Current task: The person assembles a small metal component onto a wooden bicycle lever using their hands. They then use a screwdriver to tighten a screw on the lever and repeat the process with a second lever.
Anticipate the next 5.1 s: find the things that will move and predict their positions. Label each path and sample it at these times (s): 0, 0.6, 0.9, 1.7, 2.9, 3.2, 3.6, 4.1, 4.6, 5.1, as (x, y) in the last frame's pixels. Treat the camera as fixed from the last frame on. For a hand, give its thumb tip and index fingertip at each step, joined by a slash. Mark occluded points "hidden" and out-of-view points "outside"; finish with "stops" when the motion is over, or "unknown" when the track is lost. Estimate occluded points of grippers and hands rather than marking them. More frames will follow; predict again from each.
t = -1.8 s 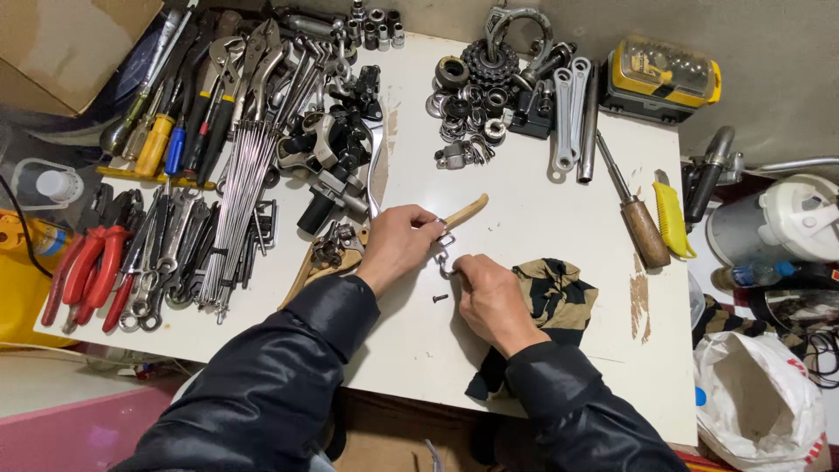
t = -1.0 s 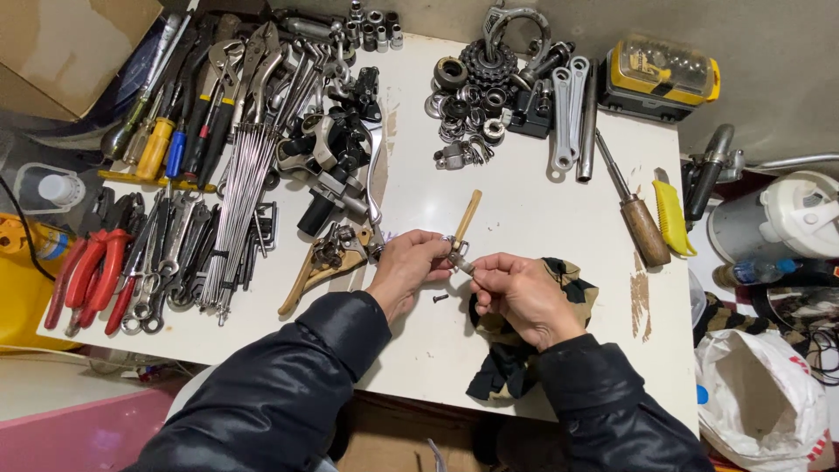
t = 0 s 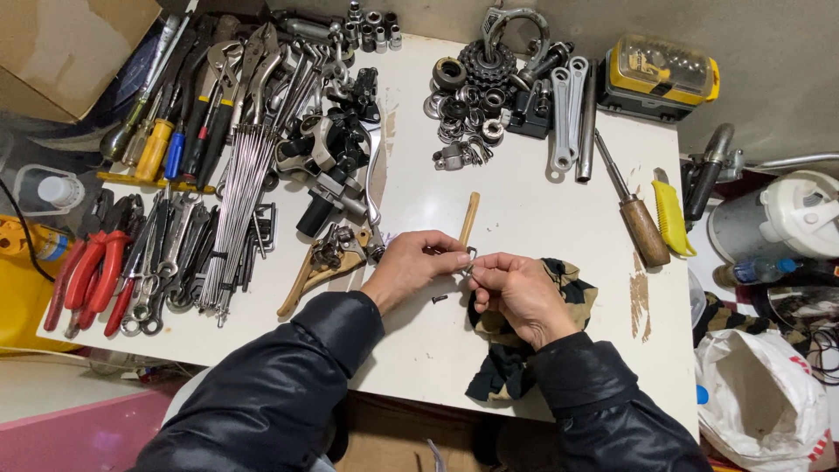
wooden bicycle brake lever: (469, 220) (467, 222) (465, 223) (471, 228) (459, 224) (450, 225) (449, 222) (435, 236) (416, 228) (415, 226)
small metal clamp band: (468, 267) (462, 266) (465, 265) (464, 260) (472, 259) (474, 259) (476, 258) (473, 255) (458, 249) (457, 250)
left hand: (468, 258)/(462, 246) (457, 253)/(453, 248) (459, 251)/(458, 250) (451, 244)/(444, 242) (465, 253)/(454, 249) (470, 262)/(460, 253) (476, 275)/(471, 248) (467, 266)/(463, 248) (448, 253)/(449, 245) (448, 256)/(444, 243)
right hand: (471, 270)/(469, 269) (469, 273)/(473, 261) (468, 280)/(466, 244) (469, 272)/(466, 252) (475, 268)/(470, 248) (480, 263)/(473, 247) (489, 261)/(478, 248) (486, 260)/(480, 244) (453, 289)/(466, 287) (449, 293)/(451, 294)

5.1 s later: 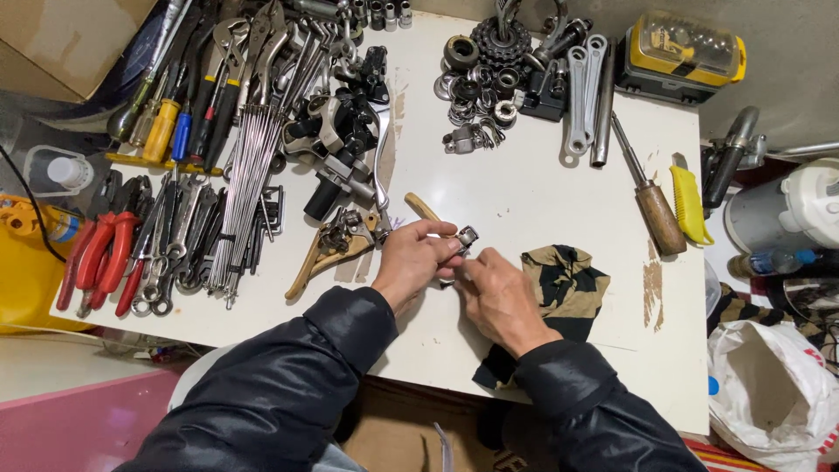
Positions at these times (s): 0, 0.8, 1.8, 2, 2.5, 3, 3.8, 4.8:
small dark screw: (444, 285) (456, 286) (467, 248) hidden hidden hidden (472, 257) hidden
left hand: (458, 242)/(453, 228) (458, 245)/(455, 235) (464, 254)/(461, 243) stops
right hand: (458, 279)/(460, 280) (479, 300)/(461, 292) (470, 249)/(471, 241) (470, 248)/(470, 242) (476, 253)/(477, 246) (470, 255)/(470, 248) (474, 266)/(474, 256) (468, 262)/(466, 260)

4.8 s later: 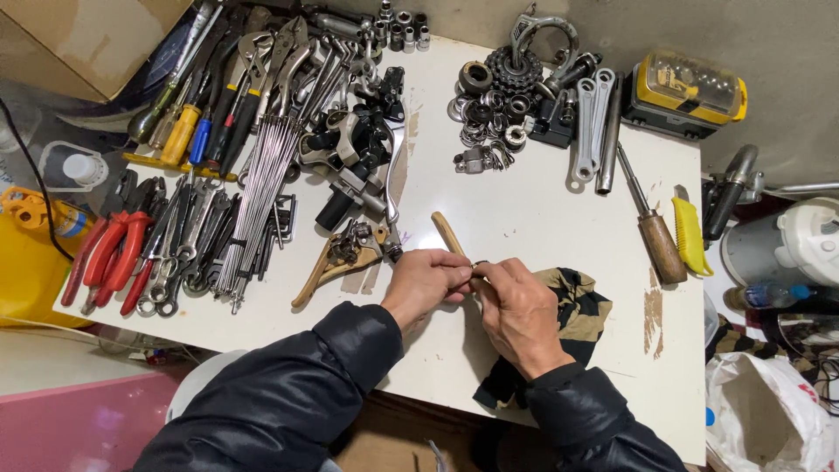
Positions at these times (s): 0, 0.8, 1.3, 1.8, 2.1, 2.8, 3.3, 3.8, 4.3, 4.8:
wooden bicycle brake lever: (448, 235) (453, 236) (457, 234) (469, 235) (485, 239) (517, 235) (519, 238) (509, 237) stops
small metal clamp band: (478, 267) hidden hidden hidden (478, 272) (505, 264) (512, 270) (506, 270) (491, 276) (493, 275)
left hand: (470, 272)/(468, 264) (467, 272)/(470, 268) (462, 268)/(472, 263) (464, 270)/(470, 262) (470, 269)/(472, 262) (472, 272)/(467, 266) (469, 290)/(473, 283) (468, 246)/(474, 241) (480, 258)/(489, 246) (477, 252)/(488, 246)
right hand: (476, 280)/(474, 277) (480, 273)/(471, 272) (486, 269)/(472, 261) (473, 278)/(465, 274) (474, 282)/(474, 264) (498, 273)/(506, 252) (509, 281)/(518, 260) (503, 280)/(512, 259) (493, 287)/(498, 265) (495, 284)/(501, 263)

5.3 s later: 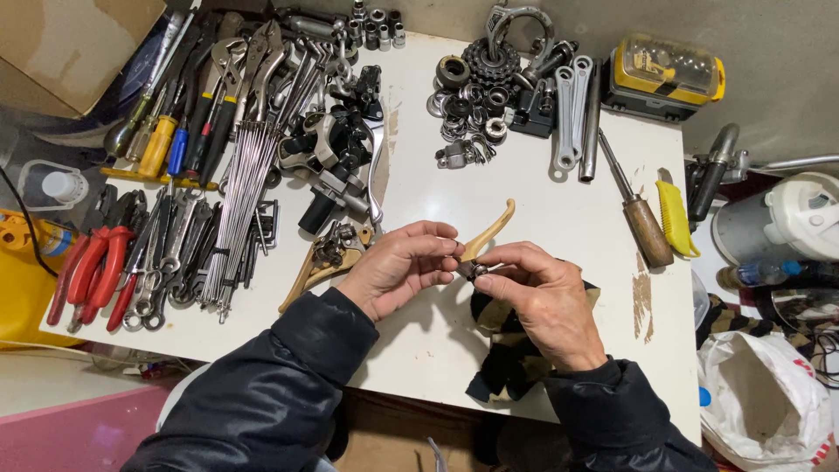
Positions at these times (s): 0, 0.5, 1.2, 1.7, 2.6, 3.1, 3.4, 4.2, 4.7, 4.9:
wooden bicycle brake lever: (486, 235) (488, 235) (489, 235) (487, 235) (485, 237) (482, 237) (482, 238) (467, 250) stops
left hand: (451, 244)/(457, 233) (455, 245)/(461, 243) (468, 264)/(466, 261) (464, 264)/(466, 266) (463, 267)/(469, 268) (464, 263)/(469, 266) (466, 271)/(468, 267) (465, 268)/(465, 265) (466, 272)/(472, 264) (468, 273)/(473, 265)
right hand: (477, 281)/(482, 258) (476, 281)/(481, 260) (472, 283)/(473, 263) (469, 286)/(468, 267) (473, 288)/(472, 270) (470, 289)/(468, 273) (469, 292)/(469, 275) (474, 284)/(476, 273) (479, 277)/(483, 280) (482, 274)/(494, 292)

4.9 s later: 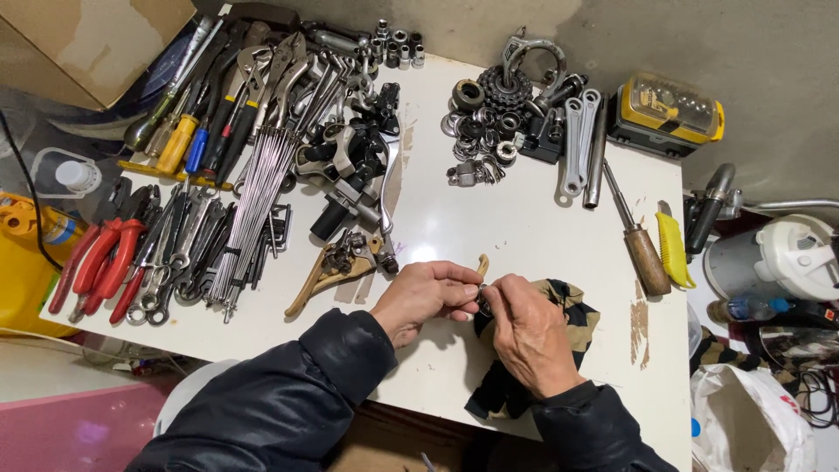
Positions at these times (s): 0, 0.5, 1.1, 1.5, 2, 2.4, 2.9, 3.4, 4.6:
right hand: (490, 291)/(502, 310) (489, 293)/(492, 297) (489, 291)/(496, 302) (487, 294)/(494, 299) (484, 295)/(490, 296) (488, 295)/(496, 310) (481, 296)/(491, 304) (480, 298)/(485, 298) (472, 301)/(480, 305)

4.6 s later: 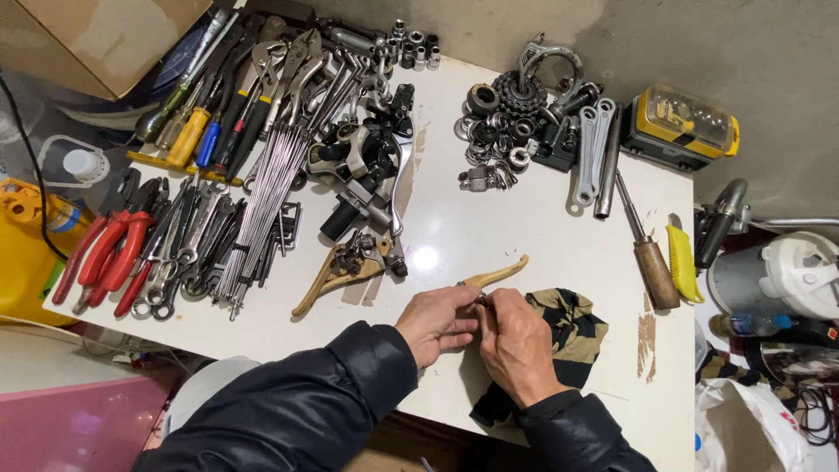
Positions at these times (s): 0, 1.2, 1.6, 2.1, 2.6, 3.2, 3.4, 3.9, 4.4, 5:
wooden bicycle brake lever: (492, 277) (494, 261) (495, 261) (494, 260) (499, 257) (501, 254) (500, 251) (502, 251) (496, 245) (487, 221)
small metal clamp band: (481, 300) (484, 294) (483, 293) (484, 290) (486, 285) (488, 281) (486, 282) (490, 282) (479, 279) (469, 259)
left hand: (476, 289)/(479, 294) (476, 286)/(480, 283) (477, 283)/(480, 281) (478, 283)/(479, 281) (478, 281)/(480, 279) (479, 281)/(482, 278) (478, 278)/(480, 274) (481, 279)/(484, 275) (476, 267)/(472, 266) (466, 244)/(466, 249)
right hand: (482, 307)/(490, 311) (483, 298)/(491, 299) (485, 300)/(495, 300) (486, 295)/(491, 301) (487, 293)/(495, 301) (489, 293)/(495, 301) (484, 295)/(496, 291) (491, 291)/(492, 289) (555, 267)/(575, 259) (636, 288)/(660, 260)

